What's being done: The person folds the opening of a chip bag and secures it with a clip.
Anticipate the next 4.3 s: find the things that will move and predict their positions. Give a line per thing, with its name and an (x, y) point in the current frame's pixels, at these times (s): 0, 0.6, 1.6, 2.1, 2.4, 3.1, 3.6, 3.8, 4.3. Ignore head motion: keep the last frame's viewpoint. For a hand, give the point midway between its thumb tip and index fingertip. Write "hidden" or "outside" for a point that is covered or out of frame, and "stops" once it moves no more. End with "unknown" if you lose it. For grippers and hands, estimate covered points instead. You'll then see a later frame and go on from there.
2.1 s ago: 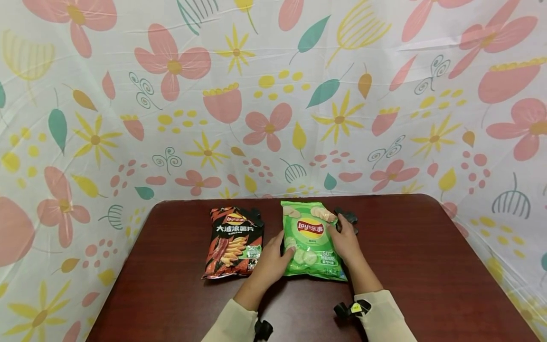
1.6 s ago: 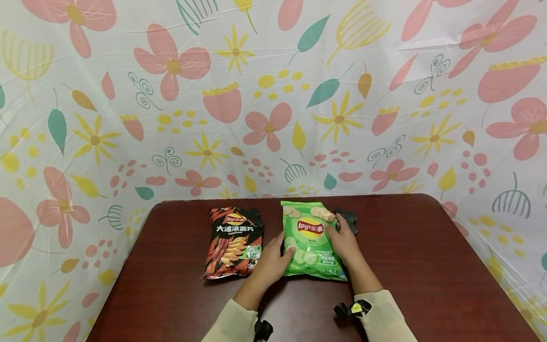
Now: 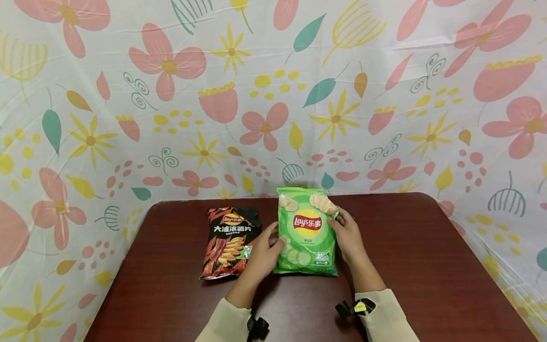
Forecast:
left hand: (290, 227) (287, 225) (271, 214) (280, 204) (293, 195) (313, 197) stops
right hand: (341, 210) (338, 210) (336, 211) (335, 211) (334, 211) (330, 212) (326, 214) (326, 213) (331, 209)

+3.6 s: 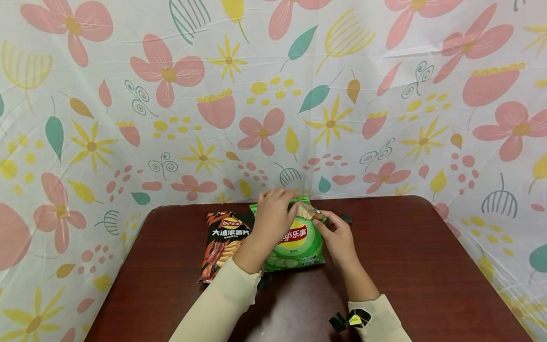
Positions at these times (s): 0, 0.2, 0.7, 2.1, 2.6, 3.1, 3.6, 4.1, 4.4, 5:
right hand: (322, 217) (322, 215) (327, 212) (318, 221) (322, 218) (337, 213) (349, 214) (355, 217) stops

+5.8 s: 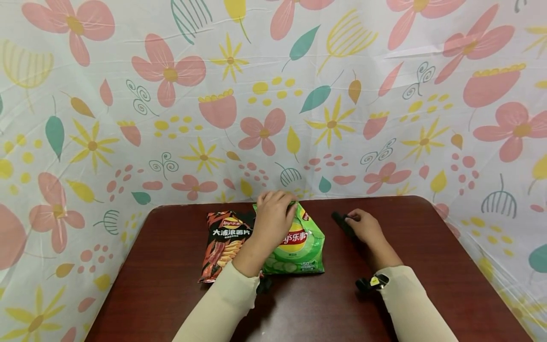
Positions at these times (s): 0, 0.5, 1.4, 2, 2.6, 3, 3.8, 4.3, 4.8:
black bag clip: (344, 222) (340, 220) (329, 218) (325, 219) (321, 219) (320, 219) (315, 221) stops
right hand: (355, 218) (353, 211) (344, 216) (342, 217) (339, 218) (338, 217) (331, 217) stops

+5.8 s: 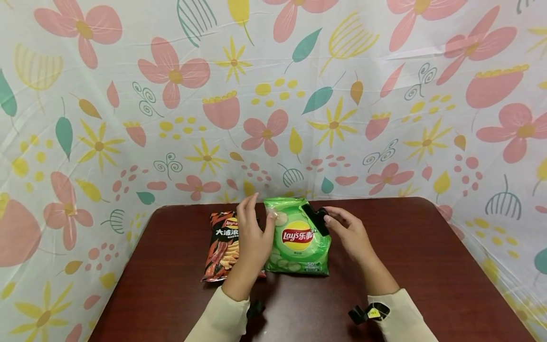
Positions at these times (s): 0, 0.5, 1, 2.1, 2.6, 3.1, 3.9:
left hand: (275, 203) (279, 217) (286, 223) unknown

